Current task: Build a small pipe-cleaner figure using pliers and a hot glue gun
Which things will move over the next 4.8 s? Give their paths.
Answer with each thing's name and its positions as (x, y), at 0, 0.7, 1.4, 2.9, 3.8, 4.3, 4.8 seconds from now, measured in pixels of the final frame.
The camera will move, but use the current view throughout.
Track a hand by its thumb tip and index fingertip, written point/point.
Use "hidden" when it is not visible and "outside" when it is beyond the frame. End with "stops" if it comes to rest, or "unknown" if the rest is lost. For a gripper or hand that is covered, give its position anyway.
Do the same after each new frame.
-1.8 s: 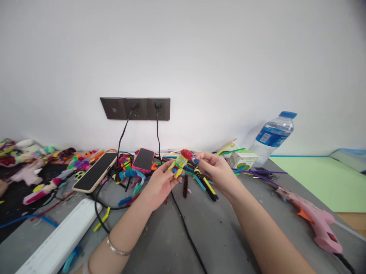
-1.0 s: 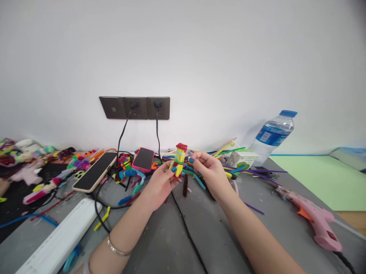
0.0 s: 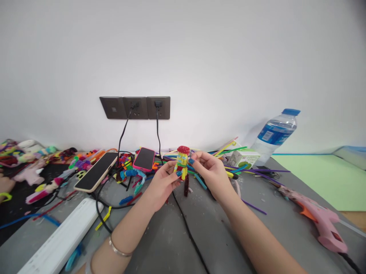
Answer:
yellow, red and blue pipe-cleaner figure: (182, 162) (182, 162) (182, 163) (182, 162) (192, 177) (195, 187) (196, 187)
left hand: (182, 171)/(179, 164) (182, 170)/(178, 163) (183, 170)/(179, 164) (183, 170)/(177, 164) (183, 172)/(182, 165) (188, 175)/(188, 169) (189, 176)/(189, 170)
right hand: (189, 160)/(192, 162) (190, 159)/(193, 161) (189, 162)/(192, 164) (196, 186)/(193, 189) (213, 171)/(217, 176) (204, 179)/(205, 185) (201, 181)/(203, 186)

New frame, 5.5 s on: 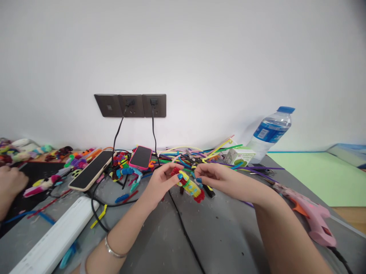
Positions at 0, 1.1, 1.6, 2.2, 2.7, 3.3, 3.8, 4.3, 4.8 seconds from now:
right hand: (198, 179)/(198, 183) (199, 178)/(201, 181) (198, 181)/(200, 184) (232, 144)/(230, 149) (214, 161)/(226, 162) (201, 168)/(202, 173) (198, 179)/(200, 182) (199, 180)/(203, 183) (204, 164)/(204, 168)

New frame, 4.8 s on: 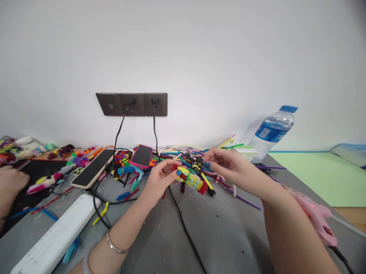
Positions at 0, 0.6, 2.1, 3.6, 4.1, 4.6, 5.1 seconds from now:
yellow, red and blue pipe-cleaner figure: (191, 179) (187, 170) (185, 168) (186, 168) (185, 166) (179, 160) (158, 151)
left hand: (182, 170)/(181, 166) (180, 167)/(173, 165) (177, 165)/(171, 163) (177, 165)/(172, 164) (176, 164)/(171, 163) (173, 163)/(167, 160) (155, 154)/(159, 149)
right hand: (205, 163)/(205, 167) (209, 159)/(206, 138) (195, 173)/(190, 164) (194, 175)/(189, 165) (197, 173)/(191, 155) (251, 129)/(246, 142) (249, 128)/(253, 158)

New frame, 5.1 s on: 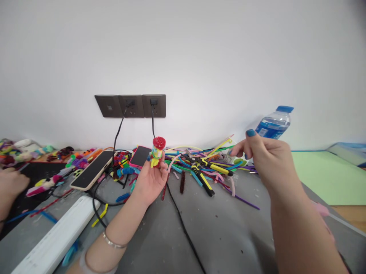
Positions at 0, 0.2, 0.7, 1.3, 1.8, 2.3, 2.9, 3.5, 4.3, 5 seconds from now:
yellow, red and blue pipe-cleaner figure: (157, 152) (162, 153) (164, 154) (191, 182) (201, 219) (199, 213) (195, 203) (198, 201) (194, 206) (194, 206)
short blue pipe-cleaner piece: (122, 198) (122, 198) (122, 198) (122, 198) (122, 198) (122, 198) (122, 198) (122, 198) (166, 165) (181, 171)
left hand: (154, 155)/(158, 150) (155, 155)/(159, 150) (165, 162)/(166, 158) (190, 197)/(186, 184) (195, 242)/(194, 217) (195, 231)/(189, 212) (197, 211)/(187, 202) (192, 194)/(193, 193) unknown
right hand: (245, 129)/(250, 158) (231, 136)/(237, 161) (223, 141)/(221, 148) (203, 172)/(200, 174) (197, 179)/(195, 179) (199, 176)/(197, 179) (201, 160)/(199, 162) (140, 202)/(126, 204) (162, 166)/(156, 162) (183, 173)/(183, 171)

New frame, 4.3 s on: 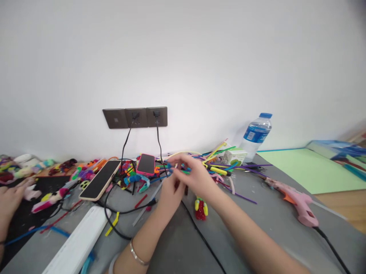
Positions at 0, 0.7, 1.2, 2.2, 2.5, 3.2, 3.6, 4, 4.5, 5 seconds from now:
short blue pipe-cleaner piece: (173, 169) (185, 174) (185, 174) (184, 174) (184, 174) (187, 175) (186, 175) (185, 176) (185, 177) (188, 176)
right hand: (171, 170)/(165, 167) (189, 176)/(189, 174) (188, 174)/(187, 172) (187, 177)/(188, 175) (186, 177)/(187, 175) (188, 179)/(192, 178) (188, 180)/(191, 179) (187, 179)/(190, 179) (188, 181)/(190, 182) (189, 173)/(192, 172)

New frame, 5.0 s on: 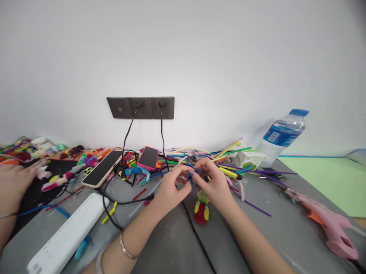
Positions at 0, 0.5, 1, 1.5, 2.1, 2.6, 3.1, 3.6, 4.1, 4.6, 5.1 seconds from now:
short red pipe-cleaner piece: (140, 194) (140, 194) (140, 194) (140, 194) (140, 194) (141, 192) (163, 182) (191, 170) (201, 171) (202, 172) (197, 168)
left hand: (190, 182)/(195, 173) (188, 175)/(186, 173) (188, 178)/(187, 177) (187, 185)/(190, 183) (188, 199)/(193, 201) (136, 194)/(139, 194) (184, 188)/(190, 191) (192, 170)/(191, 167) (205, 175)/(198, 177) (206, 180)/(200, 179) (196, 170)/(191, 168)
right hand: (192, 171)/(195, 171) (192, 170)/(191, 170) (192, 172)/(192, 173) (195, 174)/(188, 174) (203, 166)/(196, 164) (206, 164)/(199, 160) (199, 165)/(192, 165) (196, 165)/(196, 164) (201, 163)/(201, 157) (202, 163)/(200, 158) (201, 164)/(204, 165)

